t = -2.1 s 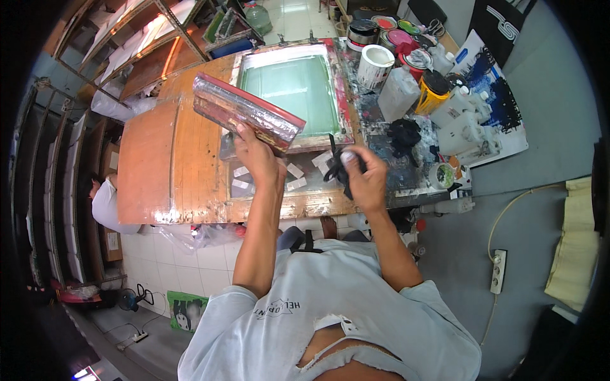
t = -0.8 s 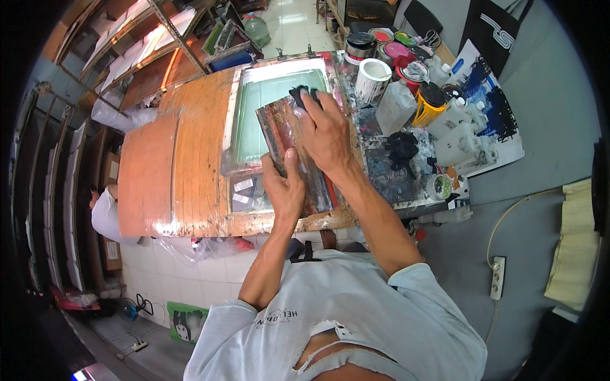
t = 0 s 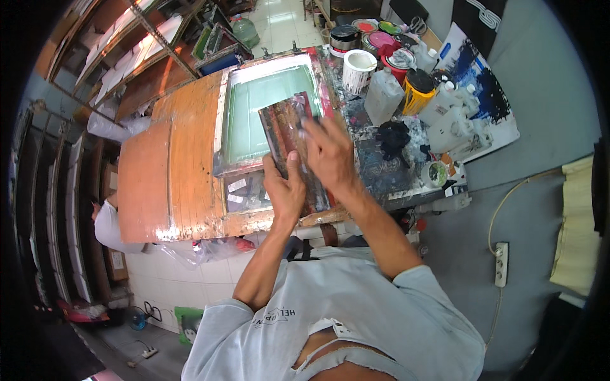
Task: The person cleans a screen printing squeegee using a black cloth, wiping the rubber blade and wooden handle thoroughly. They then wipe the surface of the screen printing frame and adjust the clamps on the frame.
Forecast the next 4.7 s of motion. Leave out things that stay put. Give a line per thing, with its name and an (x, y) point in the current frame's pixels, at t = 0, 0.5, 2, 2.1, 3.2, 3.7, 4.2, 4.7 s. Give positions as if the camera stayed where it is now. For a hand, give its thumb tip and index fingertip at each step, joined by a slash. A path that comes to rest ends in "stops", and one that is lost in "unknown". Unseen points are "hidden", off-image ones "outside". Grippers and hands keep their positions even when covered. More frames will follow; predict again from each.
wooden squeegee with red rubber blade: (294, 150) (302, 153) (293, 182) (295, 185) (276, 176) (229, 202) (202, 291) (203, 296)
black cloth: (313, 126) (322, 111) (336, 149) (334, 147) (272, 162) (231, 284) (182, 232) (186, 290)
left hand: (293, 155)/(287, 153) (301, 157)/(289, 154) (276, 177)/(278, 168) (278, 177)/(283, 170) (274, 168)/(302, 174) (223, 208)/(255, 210) (194, 276)/(222, 293) (192, 289)/(214, 288)
right hand: (309, 135)/(307, 123) (319, 122)/(320, 108) (314, 152)/(316, 144) (311, 148)/(313, 141) (274, 179)/(268, 168) (241, 280)/(227, 279) (198, 240)/(180, 242) (206, 301)/(189, 308)

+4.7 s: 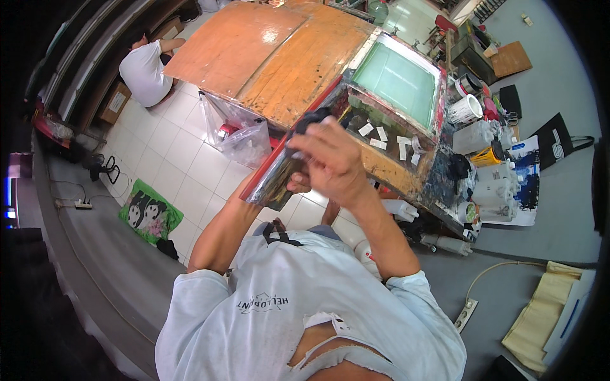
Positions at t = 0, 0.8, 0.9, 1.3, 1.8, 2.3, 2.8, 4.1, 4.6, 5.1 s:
wooden squeegee with red rubber blade: (294, 152) (324, 129) (324, 136) (327, 134) (324, 134) (320, 125) (329, 124) (331, 119) (312, 98) (321, 98)
black cloth: (310, 126) (337, 120) (361, 94) (410, 74) (368, 83) (320, 131) (342, 116) (331, 130) (319, 172) (339, 141)
left hand: (290, 136)/(316, 152) (332, 120)/(333, 141) (334, 119)/(336, 143) (333, 121)/(347, 148) (331, 118)/(348, 146) (324, 111)/(331, 129) (336, 116)/(337, 134) (333, 107)/(346, 122) (319, 88)/(327, 104) (320, 81)/(337, 101)
right hand: (309, 156)/(296, 144) (332, 153)/(325, 136) (358, 120)/(351, 106) (402, 82)/(409, 67) (368, 104)/(361, 92) (324, 159)/(308, 145) (343, 137)/(333, 125) (332, 155)/(322, 146) (325, 174)/(328, 162) (334, 138)/(339, 117)

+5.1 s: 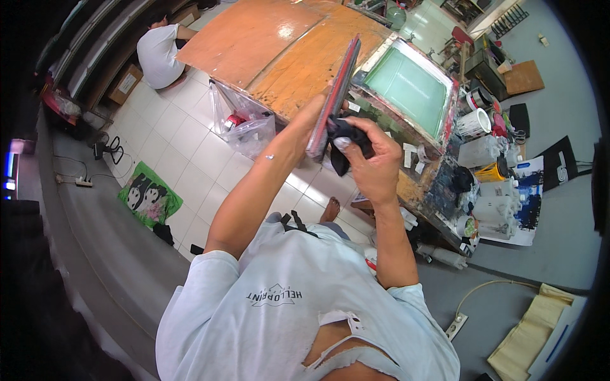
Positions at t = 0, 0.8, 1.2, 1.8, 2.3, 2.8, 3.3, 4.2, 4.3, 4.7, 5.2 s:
wooden squeegee with red rubber blade: (334, 97) (287, 61) (195, 71) (196, 76) (199, 101) (195, 111) (179, 101) (178, 95) (180, 95) (182, 93) (184, 87)
black cloth: (347, 141) (345, 153) (265, 144) (242, 127) (241, 121) (198, 73) (192, 104) (191, 82) (199, 93) (193, 78) (184, 47)
left hand: (334, 80)/(349, 101) (281, 53)/(263, 64) (201, 73)/(189, 78) (200, 81)/(189, 85) (188, 96)/(195, 102) (188, 104)/(189, 114) (171, 97)/(177, 106) (163, 93)/(178, 87) (165, 93)/(181, 87) (167, 91)/(183, 88) (174, 86)/(179, 91)
right hand: (342, 137)/(349, 117) (337, 151)/(342, 135) (257, 146)/(263, 130) (246, 127)/(243, 121) (240, 123)/(245, 112) (202, 80)/(197, 71) (193, 114)/(190, 104) (188, 79)/(194, 77) (200, 78)/(203, 79) (187, 76)/(196, 75) (180, 54)/(181, 37)

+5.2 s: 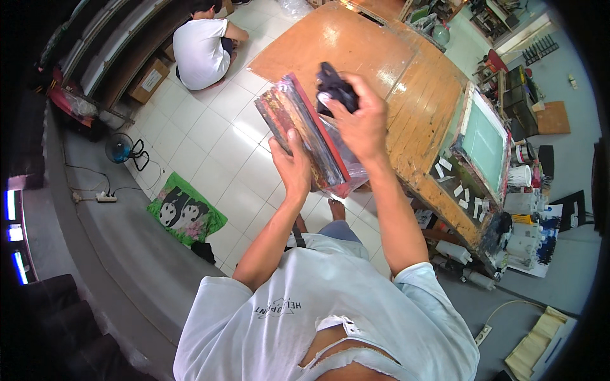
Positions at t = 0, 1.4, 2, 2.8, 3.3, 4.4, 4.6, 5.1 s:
wooden squeegee with red rubber blade: (302, 133) (259, 129) (319, 148) (409, 202) (388, 208) (420, 218) (424, 218) (366, 196)
black cloth: (335, 91) (332, 165) (393, 177) (454, 154) (437, 164) (487, 241) stops
left hand: (291, 131)/(289, 134) (237, 127)/(254, 125) (303, 143)/(308, 147) (406, 196)/(393, 186) (388, 195)/(379, 187) (424, 214)/(413, 209) (426, 217)/(415, 210) (365, 190)/(354, 190)
right hand: (326, 99)/(331, 75) (331, 169)/(334, 155) (410, 167)/(402, 161) (469, 140)/(456, 136) (453, 156)/(449, 150) (509, 220)/(513, 216) (469, 204)/(475, 194) (390, 182)/(390, 178)

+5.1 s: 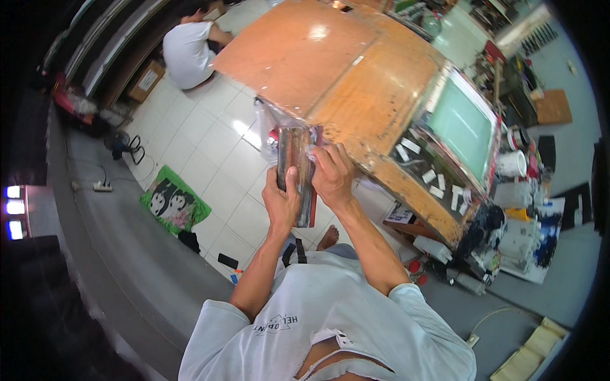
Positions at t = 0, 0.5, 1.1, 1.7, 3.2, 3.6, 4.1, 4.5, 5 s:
wooden squeegee with red rubber blade: (296, 175) (203, 133) (224, 145) (183, 160) (207, 165) (211, 168) (220, 170) (228, 173) (374, 178)
strip of clear tape: (310, 148) (213, 138) (225, 150) (297, 155) (306, 157) (311, 156) hidden hidden hidden
left hand: (292, 168)/(286, 169) (195, 128)/(197, 140) (214, 139)/(217, 149) (172, 163)/(179, 160) (192, 164)/(199, 163) (195, 167)/(202, 168) (205, 168)/(211, 169) (211, 166)/(215, 167) (370, 163)/(364, 161)
right hand: (318, 159)/(315, 154) (259, 159)/(257, 146) (231, 142)/(227, 137) (312, 161)/(308, 154) (304, 152)/(308, 143) (311, 155)/(315, 148) (310, 160)/(310, 146) (298, 152)/(294, 141) (452, 224)/(464, 215)

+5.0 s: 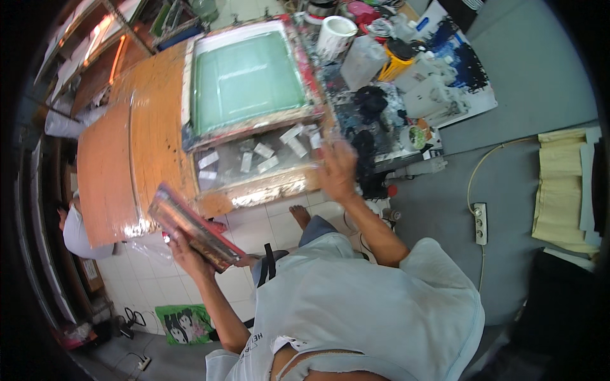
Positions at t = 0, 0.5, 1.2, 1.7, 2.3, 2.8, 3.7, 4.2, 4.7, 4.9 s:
wooden squeegee with red rubber blade: (196, 230) (284, 172) (289, 178) (288, 182) (284, 186) (280, 182) (275, 178) (276, 181) (252, 164) (258, 170)
black cloth: (366, 160) (362, 119) (338, 107) (303, 128) (350, 115) (289, 122) (278, 114) (270, 117) (303, 145) (274, 95)
left hand: (175, 232)/(180, 227) (273, 162)/(267, 159) (275, 163)/(272, 157) (280, 171)/(274, 167) (270, 181)/(265, 171) (270, 180)/(259, 168) (260, 177)/(254, 166) (258, 179)/(255, 170) (233, 166)/(237, 158) (240, 169)/(238, 161)
right hand: (315, 170)/(316, 152) (363, 113)/(355, 109) (338, 108)/(335, 103) (308, 145)/(304, 133) (346, 101)/(345, 88) (299, 135)/(294, 121) (285, 126)/(278, 107) (279, 127)/(272, 115) (294, 143)/(290, 132) (267, 95)/(263, 75)

